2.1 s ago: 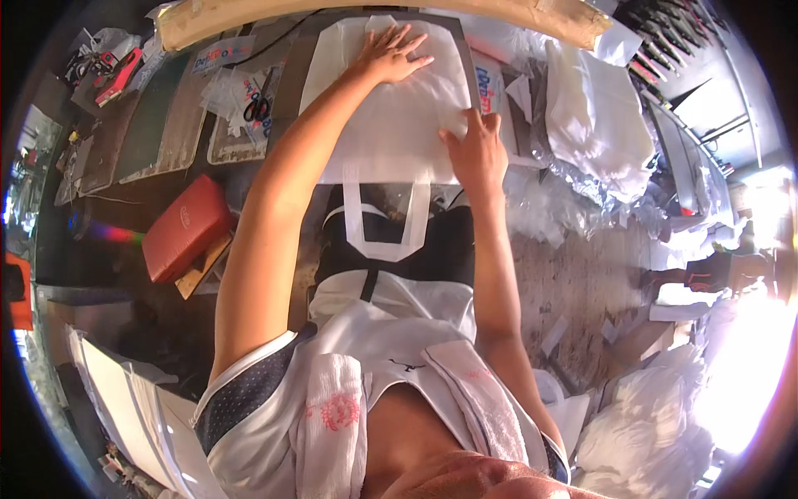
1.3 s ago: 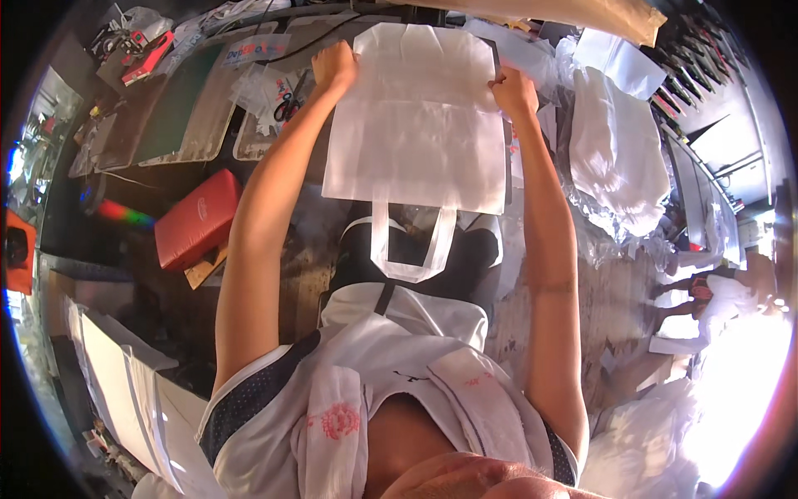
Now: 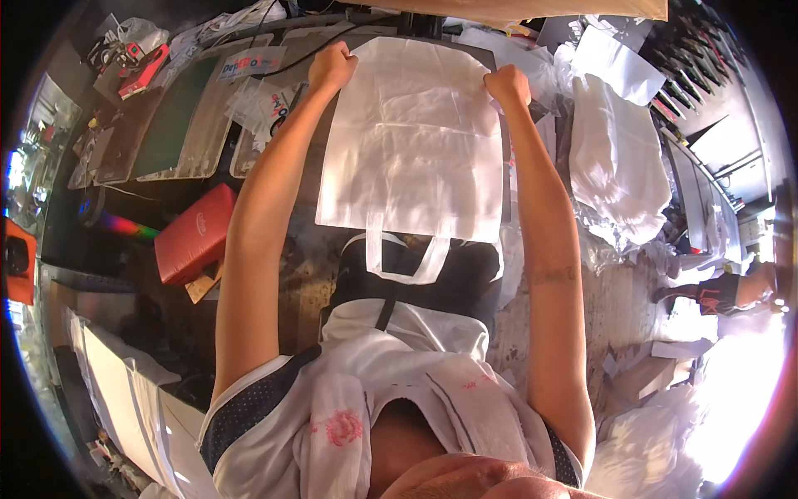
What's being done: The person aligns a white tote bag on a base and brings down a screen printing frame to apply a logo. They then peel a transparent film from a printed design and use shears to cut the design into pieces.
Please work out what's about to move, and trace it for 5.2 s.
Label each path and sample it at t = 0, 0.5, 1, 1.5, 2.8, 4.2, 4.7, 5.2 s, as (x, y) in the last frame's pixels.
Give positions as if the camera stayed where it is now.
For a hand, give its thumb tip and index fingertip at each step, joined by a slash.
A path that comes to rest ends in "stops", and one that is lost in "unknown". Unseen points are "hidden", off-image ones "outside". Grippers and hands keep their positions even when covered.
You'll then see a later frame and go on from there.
transparent logo transfer film: (522, 140) (522, 140) (522, 140) (522, 140) (515, 142) (462, 120) (437, 119) (454, 215)
small white cloth wad: hidden hidden hidden hidden hidden (513, 168) (512, 186) (558, 238)
left hand: (351, 59)/(347, 57) (344, 57)/(335, 61) (331, 91)/(319, 97) (360, 85)/(354, 83) (391, 159)/(403, 119) (419, 120)/(426, 114) (380, 106)/(380, 103) (361, 184)/(352, 190)
right hand: (487, 79)/(494, 78) (485, 78)/(490, 76) (480, 108)/(490, 115) (427, 184)/(430, 167) (507, 175)/(531, 176) (488, 145)/(504, 145) (502, 134)/(503, 131) (519, 217)/(539, 213)

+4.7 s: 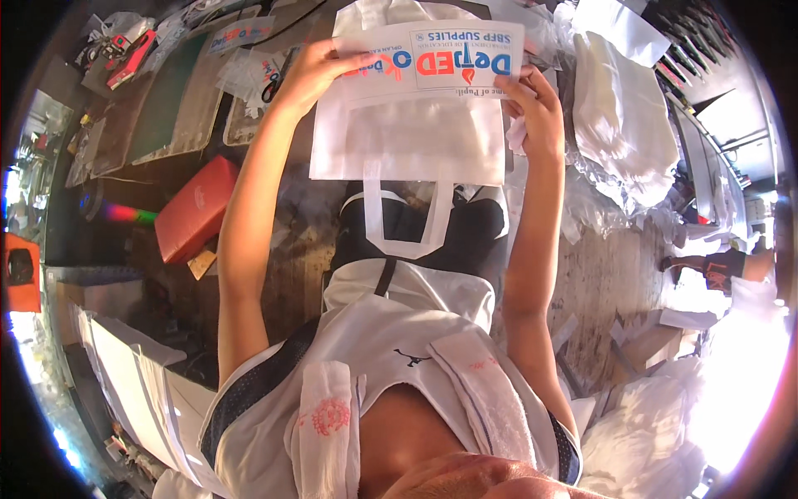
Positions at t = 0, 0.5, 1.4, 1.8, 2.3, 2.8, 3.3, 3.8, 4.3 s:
transparent logo transfer film: (430, 61) (448, 137) (419, 75) (409, 62) (415, 68) (402, 62) (402, 62) (402, 62) (413, 58)
small white cloth wad: (515, 135) (566, 185) (519, 140) hidden hidden hidden hidden hidden hidden
left hand: (372, 57)/(372, 55) (353, 131)/(342, 135) (348, 73)/(348, 66) (360, 63)/(338, 57) (382, 85)/(388, 62) (391, 193)/(416, 142) (393, 168)/(412, 116) (391, 166)/(406, 114) outside
right hand: (502, 81)/(503, 79) (523, 163)/(544, 158) (501, 91)/(501, 94) (468, 71)/(478, 67) (466, 84)/(467, 73) (433, 187)/(425, 149) (434, 108)/(437, 81) (421, 74)/(421, 51) (514, 62)/(514, 48)

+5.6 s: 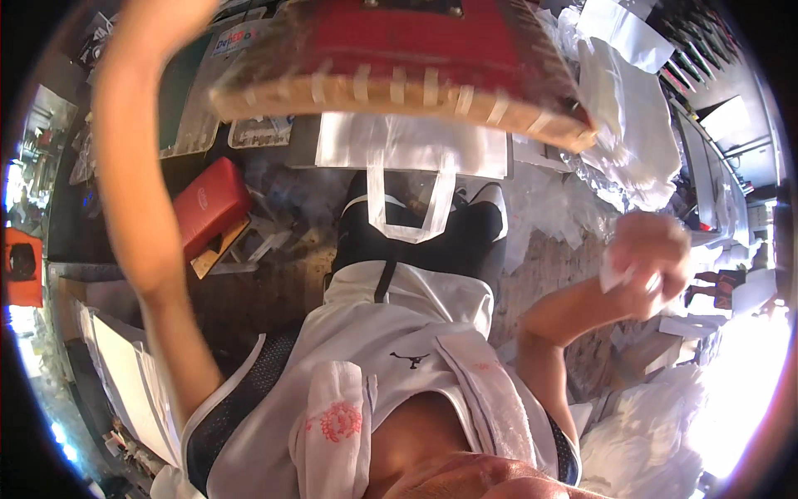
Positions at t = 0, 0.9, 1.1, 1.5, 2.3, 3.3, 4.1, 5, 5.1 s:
red heat press platen with handle: (405, 52) (368, 124) (396, 130) (391, 126) (434, 79) (455, 67) (466, 60) (410, 74) (403, 76)
left hand: outside (265, 97)/(266, 90) outside (426, 53)/(426, 39) (406, 61)/(412, 61) (360, 113)/(372, 96) (376, 128)/(372, 106) (378, 135)/(377, 117) (376, 137)/(374, 118)
right hand: (641, 270)/(626, 249) (398, 58)/(394, 48) (412, 58)/(417, 47) (404, 80)/(409, 78) (379, 92)/(390, 94) (419, 136)/(422, 119) (412, 141)/(422, 128) (437, 142)/(432, 125) (443, 144)/(431, 121)

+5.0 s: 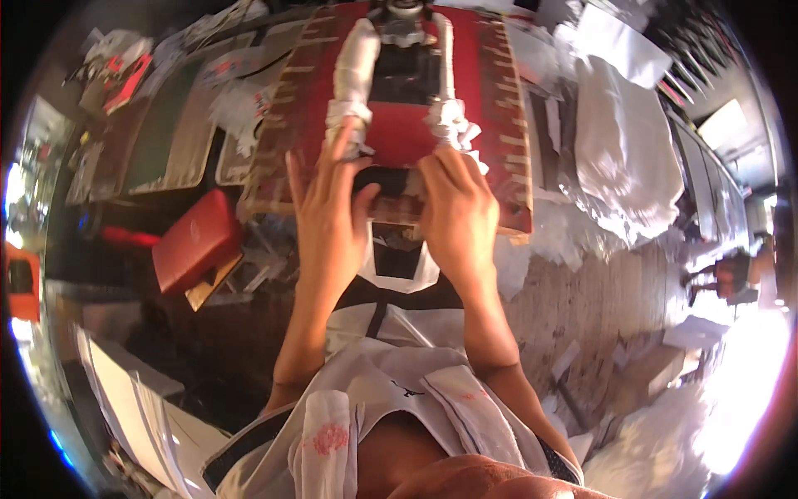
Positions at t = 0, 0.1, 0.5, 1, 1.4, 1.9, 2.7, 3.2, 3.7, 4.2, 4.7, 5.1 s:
red heat press platen with handle: (399, 115) (390, 117) (392, 111) (390, 112) (389, 116) (385, 121) (374, 126) (376, 133) (370, 132) (357, 127) (379, 130) (379, 130)
left hand: (366, 184)/(364, 164) (364, 186)/(362, 166) (363, 186)/(362, 166) (363, 186)/(362, 165) (366, 187)/(365, 163) (396, 208)/(392, 167) (408, 182)/(414, 142) (399, 173)/(407, 149) (401, 173)/(407, 156) (414, 190)/(424, 144) (431, 305)/(438, 292) (454, 324)/(462, 310)
right hand: (430, 189)/(423, 171) (436, 190)/(422, 166) (429, 189)/(425, 171) (431, 190)/(424, 169) (437, 190)/(424, 167) (428, 178)/(425, 165) (427, 157)/(431, 155) (433, 164)/(427, 151) (433, 163)/(430, 157) (463, 158)/(448, 141) (451, 348)/(428, 351) (452, 264)/(447, 255)

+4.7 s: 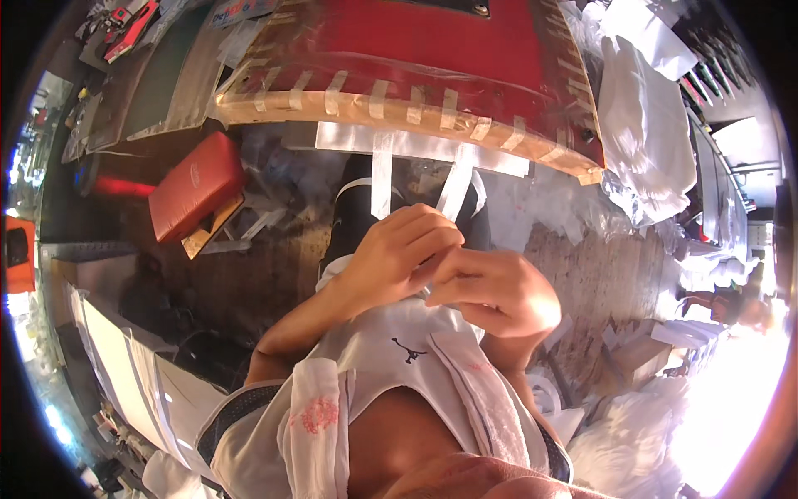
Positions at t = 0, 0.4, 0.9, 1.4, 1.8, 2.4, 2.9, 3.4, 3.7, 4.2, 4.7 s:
small white cloth wad: hidden (482, 244) (451, 211) hidden hidden hidden (498, 67) (507, 62) (494, 45) (468, 37) (404, 30)
left hand: (448, 253)/(458, 239) (469, 276)/(477, 262) (432, 205)/(447, 203) (461, 123)/(462, 130) (502, 54)/(472, 51) (480, 43)/(467, 44) (457, 34)/(459, 36) (394, 43)/(400, 44) (375, 50)/(385, 50) (357, 73)/(366, 71) (351, 71)/(359, 67)
right hand: (468, 299)/(446, 300) (476, 211)/(471, 201) (440, 221)/(436, 185) (528, 171)/(527, 168) (524, 79)/(514, 68) (518, 80)/(509, 72) (499, 64)/(496, 56) (502, 60)/(495, 56) (490, 43)/(490, 38) (459, 42)/(461, 35) (397, 33)/(401, 28)

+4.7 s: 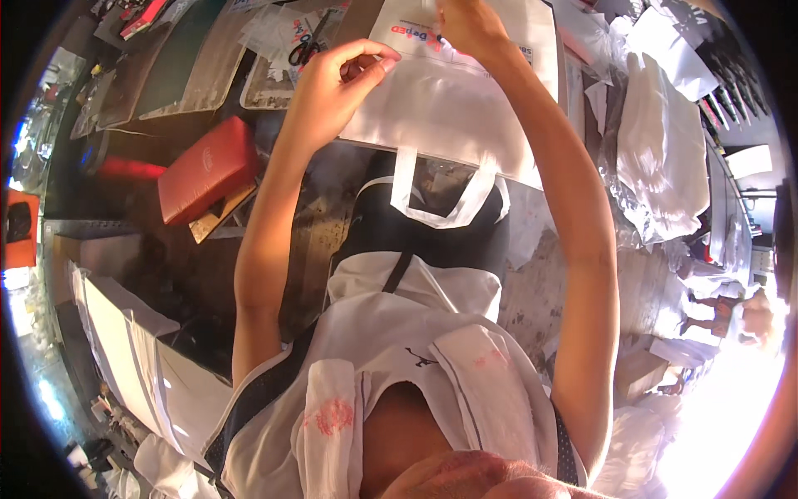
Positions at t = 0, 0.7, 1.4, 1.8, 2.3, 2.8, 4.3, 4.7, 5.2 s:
small white cloth wad: (436, 31) (396, 29) (409, 28) (418, 28) (368, 53) (462, 43) (549, 99) (465, 69) hidden
left hand: (386, 69)/(394, 66) (372, 73)/(370, 69) (379, 76)/(379, 69) (388, 67)/(387, 61) (346, 48)/(348, 43) (326, 65)/(329, 58) (412, 76)/(417, 65) (402, 78)/(404, 67) (410, 78)/(412, 68)
right hand: (429, 34)/(434, 29) (407, 21)/(403, 19) (406, 33)/(409, 25) (412, 48)/(414, 40) (385, 48)/(380, 41) (452, 41)/(441, 39) (535, 85)/(538, 88) (463, 45)/(464, 49) (443, 41)/(444, 34)

